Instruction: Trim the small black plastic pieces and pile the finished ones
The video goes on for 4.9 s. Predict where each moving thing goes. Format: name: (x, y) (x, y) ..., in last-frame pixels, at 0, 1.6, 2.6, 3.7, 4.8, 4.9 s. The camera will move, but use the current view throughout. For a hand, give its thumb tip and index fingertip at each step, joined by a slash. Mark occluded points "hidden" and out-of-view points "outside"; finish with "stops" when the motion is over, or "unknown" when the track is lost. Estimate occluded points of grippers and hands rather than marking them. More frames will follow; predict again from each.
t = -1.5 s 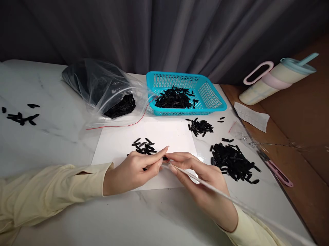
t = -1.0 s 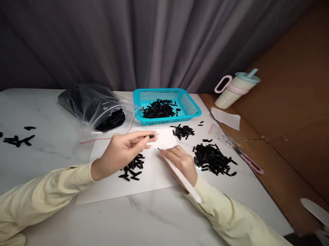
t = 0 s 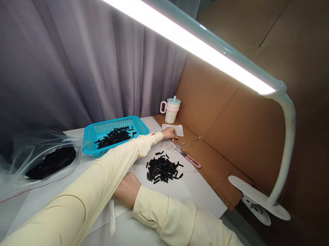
white craft knife: (112, 212) (135, 195) stops
handful of black plastic pieces: hidden (89, 186) (66, 174) (58, 185) (74, 182) (73, 181)

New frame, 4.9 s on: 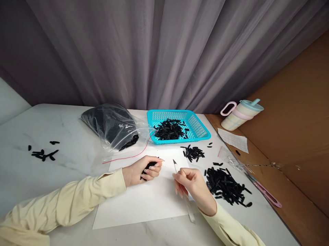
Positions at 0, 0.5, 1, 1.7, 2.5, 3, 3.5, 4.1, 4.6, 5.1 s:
handful of black plastic pieces: (149, 167) (149, 168) (150, 170) (154, 173) (154, 175) (154, 178) stops
small black plastic piece: hidden (177, 173) (170, 170) stops
left hand: (162, 160)/(154, 164) (158, 163)/(157, 170) (161, 165)/(165, 167) (169, 174)/(166, 179) (167, 172)/(169, 185) (166, 170)/(164, 184) (166, 170)/(163, 184) (166, 169)/(163, 181) (165, 170)/(164, 180) (166, 167)/(163, 181)
right hand: (171, 171)/(187, 185) (169, 171)/(176, 174) (175, 169)/(171, 170) (170, 171)/(167, 170) (173, 174)/(164, 167) (174, 174)/(165, 169) (173, 173)/(167, 176) (174, 173)/(167, 173) stops

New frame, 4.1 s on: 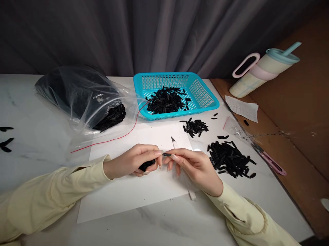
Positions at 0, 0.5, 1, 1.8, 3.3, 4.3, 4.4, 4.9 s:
handful of black plastic pieces: (147, 165) (146, 165) (147, 164) (146, 164) (134, 149) (143, 172) (143, 171) (142, 167)
left hand: (162, 151)/(159, 165) (161, 153)/(160, 165) (161, 149)/(159, 166) (160, 152)/(155, 170) (150, 132)/(144, 141) (166, 160)/(155, 172) (166, 160)/(158, 175) (163, 159)/(157, 172)
right hand: (173, 156)/(163, 156) (173, 156)/(163, 154) (171, 157)/(164, 156) (170, 157)/(164, 157) (179, 103)/(176, 86) (165, 167)/(169, 185) (164, 168)/(167, 184) (169, 161)/(169, 172)

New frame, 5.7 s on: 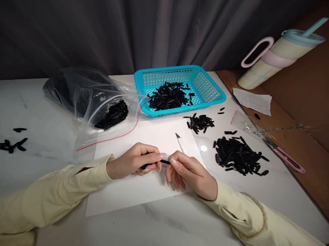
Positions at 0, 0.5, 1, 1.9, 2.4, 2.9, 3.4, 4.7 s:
pink thread snips: (285, 156) (285, 156) (285, 156) (285, 156) (285, 156) (285, 156) (285, 156) (183, 161)
handful of black plastic pieces: (146, 164) (146, 161) (147, 161) (148, 163) (150, 170) (147, 169) (147, 172) (148, 167)
left hand: (164, 155)/(157, 169) (166, 158)/(159, 171) (165, 156)/(159, 170) (166, 155)/(163, 170) (166, 156)/(161, 178) (166, 157)/(158, 173) (168, 161)/(158, 177) (165, 156)/(160, 173)

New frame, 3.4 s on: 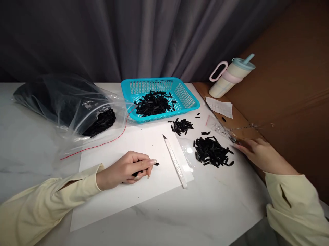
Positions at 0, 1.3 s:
pink thread snips: (241, 143) (166, 158)

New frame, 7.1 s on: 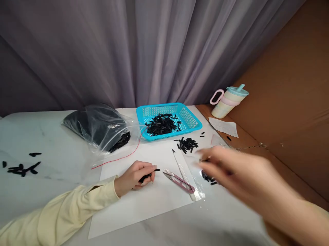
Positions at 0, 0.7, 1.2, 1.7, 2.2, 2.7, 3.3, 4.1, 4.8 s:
pink thread snips: (179, 182) (179, 167) (178, 168) (174, 175) (173, 174) (173, 174) (173, 174) (190, 163) (189, 173)
small black plastic piece: (157, 170) (156, 166) (157, 168) (158, 170) (157, 170) (157, 169) (158, 169) (157, 168) (160, 116)
left hand: (158, 166)/(152, 181) (156, 164)/(153, 177) (156, 165)/(154, 178) (157, 169)/(154, 179) (157, 168)/(154, 179) (157, 167)/(154, 179) (157, 167)/(153, 179) (156, 167)/(152, 179) (161, 120)/(156, 123)

